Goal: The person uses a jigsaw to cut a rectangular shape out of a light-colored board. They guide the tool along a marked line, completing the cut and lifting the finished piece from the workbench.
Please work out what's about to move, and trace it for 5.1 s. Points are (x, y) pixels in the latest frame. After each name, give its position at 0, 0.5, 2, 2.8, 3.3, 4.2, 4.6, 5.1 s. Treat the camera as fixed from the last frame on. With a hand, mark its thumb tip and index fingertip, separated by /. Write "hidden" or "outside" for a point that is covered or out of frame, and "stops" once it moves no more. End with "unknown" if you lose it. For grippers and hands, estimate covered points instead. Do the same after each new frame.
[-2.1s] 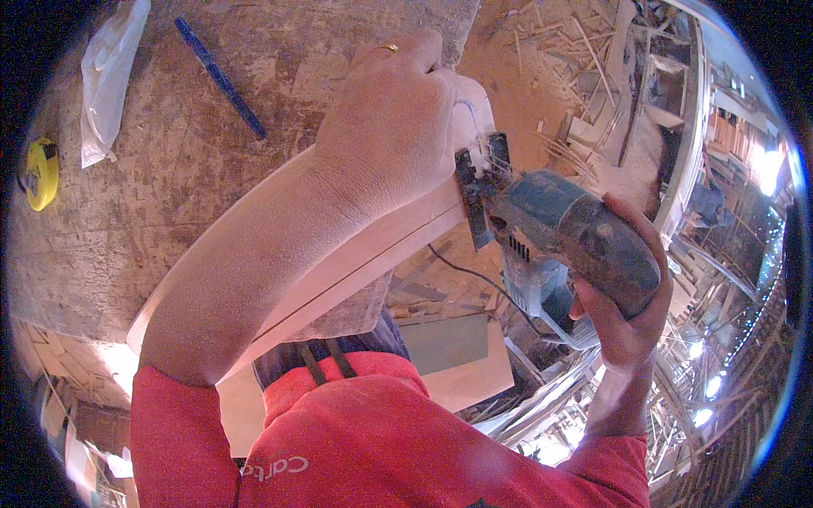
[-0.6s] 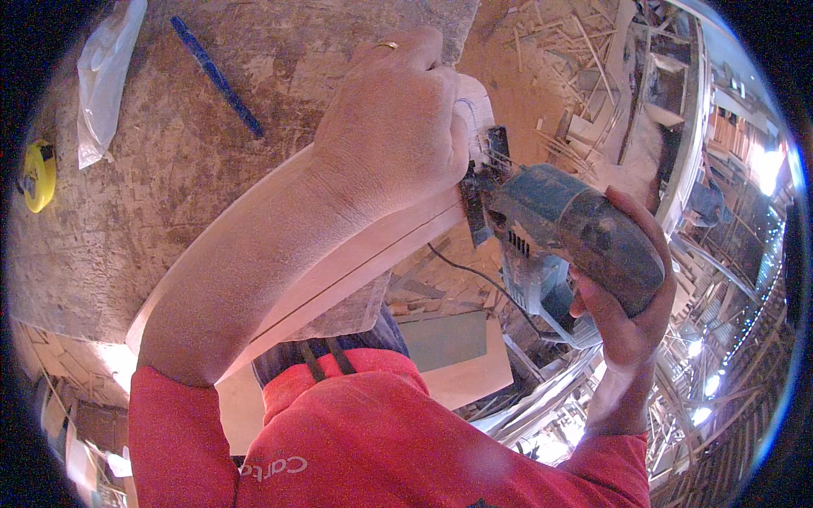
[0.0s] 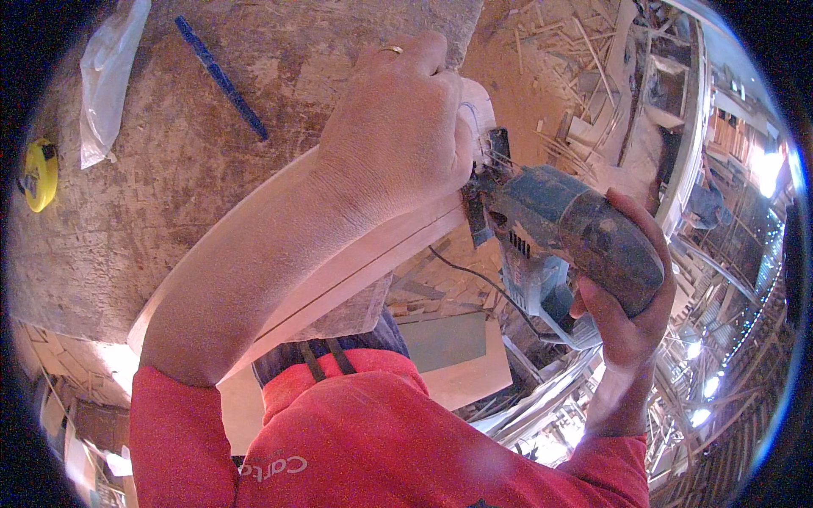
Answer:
blue and black jigsaw: (556, 240) (557, 237) (559, 234) (560, 231) (562, 231) (612, 340) (556, 366) (528, 398)
light wooden board with rounded corners: (351, 263) (351, 262) (350, 265) (336, 258) (334, 257) (302, 213) (298, 206) (289, 168)
left hand: (453, 117)/(439, 101) (455, 116)/(438, 102) (457, 110)/(472, 98) (452, 114)/(459, 102) (451, 102)/(455, 94) (422, 98)/(414, 76) (415, 215)/(406, 124) (350, 205)/(360, 119)
right hand: (579, 278)/(604, 201) (577, 277)/(610, 197) (581, 269)/(614, 185) (582, 260)/(611, 168) (581, 266)/(606, 171) (633, 395)/(670, 325) (564, 373)/(596, 355) (536, 408)/(568, 393)

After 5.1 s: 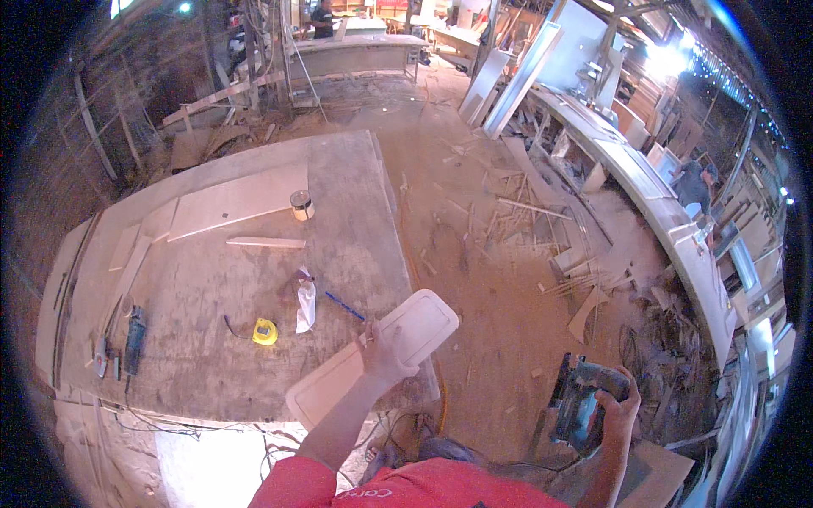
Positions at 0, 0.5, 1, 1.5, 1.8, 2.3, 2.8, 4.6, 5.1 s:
blue and black jigsaw: (586, 398) (573, 371) (536, 370) (481, 393) (476, 393) (472, 389) (474, 390) (466, 374) (465, 368)
light wooden board with rounded corners: (375, 359) (354, 373) (357, 377) (357, 377) (360, 376) (361, 375) (358, 375) stops
left hand: (411, 369)/(395, 328) (371, 403)/(383, 356) (396, 356)/(393, 341) (402, 352)/(400, 344) (400, 353)/(400, 344) (399, 353)/(399, 345) (402, 354)/(402, 344) (405, 366)/(407, 348) (405, 362)/(407, 345)
right hand: (597, 396)/(614, 368) (584, 367)/(597, 344) (551, 368)/(565, 340) (493, 401)/(510, 368) (488, 404)/(504, 369) (478, 402)/(497, 369) (481, 396)/(499, 366) (474, 374)/(488, 347) (471, 369)/(486, 341)

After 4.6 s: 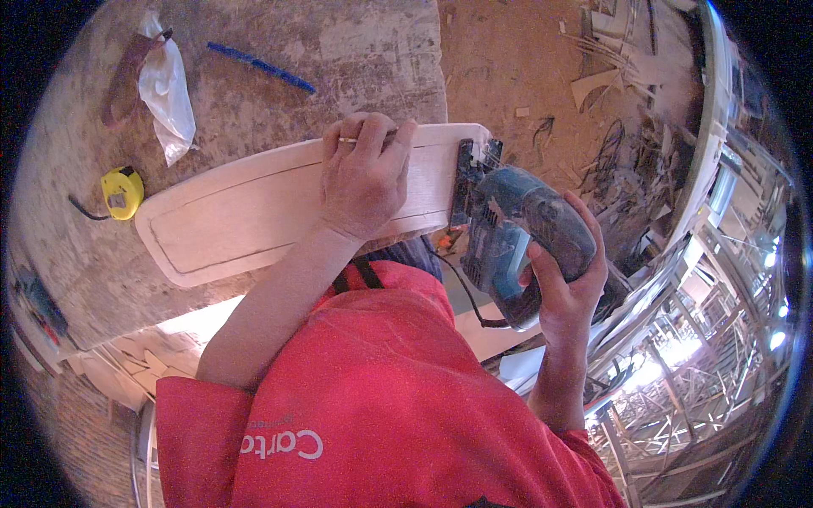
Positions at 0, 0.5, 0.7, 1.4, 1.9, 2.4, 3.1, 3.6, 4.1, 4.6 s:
blue and black jigsaw: (517, 229) (519, 220) (520, 219) (522, 215) (526, 212) (523, 211) (525, 212) (527, 211) stops
left hand: (403, 157)/(411, 124) (403, 151)/(410, 118) (405, 151)/(411, 118) (405, 150)/(411, 120) (407, 148)/(411, 118) (403, 134)/(385, 103) (344, 144)/(311, 126) stops
right hand: (532, 245)/(564, 197) (531, 235)/(566, 187) (533, 234)/(568, 185) (537, 232)/(570, 179) (545, 225)/(574, 172) (543, 219)/(569, 166) (544, 221)/(571, 166) (548, 223)/(575, 167) stops

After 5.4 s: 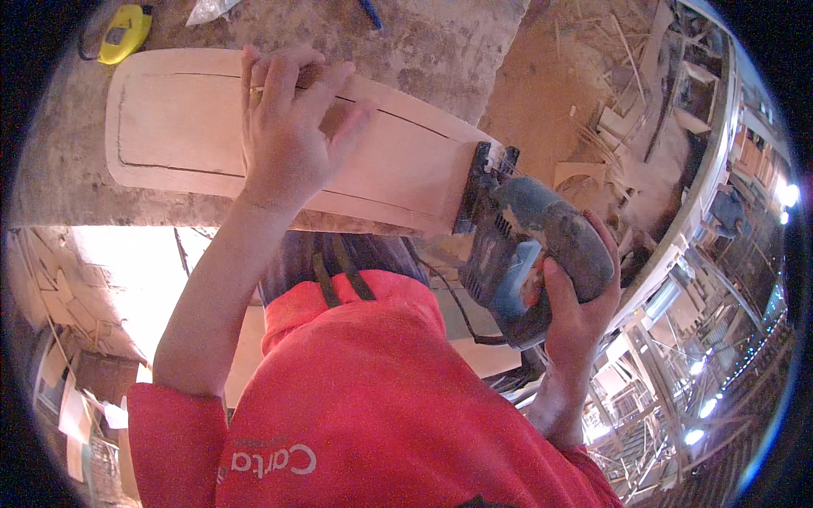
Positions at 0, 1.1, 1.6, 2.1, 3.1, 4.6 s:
blue and black jigsaw: (527, 244) (532, 243) (535, 240) (540, 236) (543, 232) (554, 222)
left hand: (362, 107)/(348, 72) (360, 107)/(347, 71) (363, 106)/(348, 70) (356, 100)/(347, 64) (360, 100)/(340, 65) (363, 90)/(343, 55)
right hand: (547, 261)/(586, 212) (544, 263)/(580, 212) (547, 261)/(580, 207) (549, 261)/(582, 201) (559, 252)/(588, 194) (573, 245)/(593, 183)

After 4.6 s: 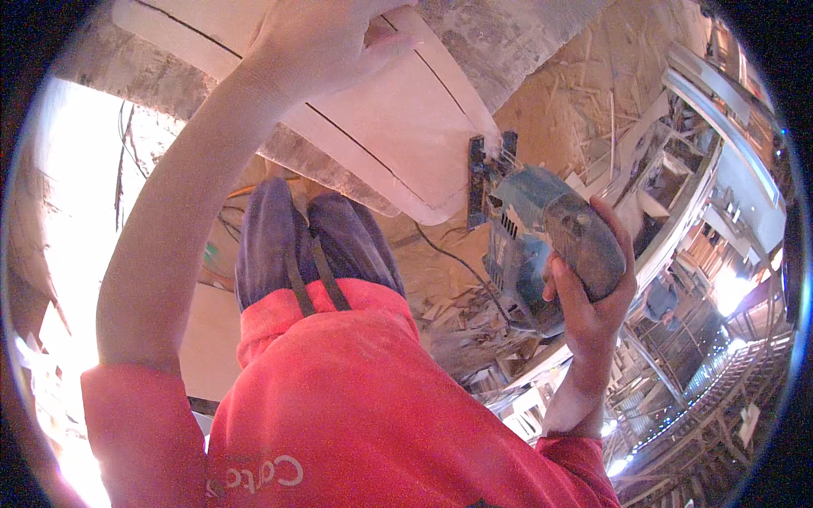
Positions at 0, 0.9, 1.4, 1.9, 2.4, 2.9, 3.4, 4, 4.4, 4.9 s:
blue and black jigsaw: (540, 234) (548, 231) (554, 219) (547, 210) (540, 214) (537, 233) (528, 261) (531, 260) stops
light wooden board with rounded corners: (333, 61) (336, 70) (341, 68) (335, 62) (321, 38) (335, 47) (360, 71) (362, 74) stops
left hand: (399, 37)/outside (399, 36)/(400, 3) (402, 27)/outside (396, 35)/outside outside unknown
right hand: (556, 260)/(587, 204) (566, 260)/(593, 198) (568, 255)/(593, 182) (568, 248)/(583, 180) (558, 245)/(574, 182) (546, 269)/(572, 206) (534, 289)/(563, 233) (542, 284)/(566, 230) (549, 279)/(569, 223) (549, 279)/(567, 223)

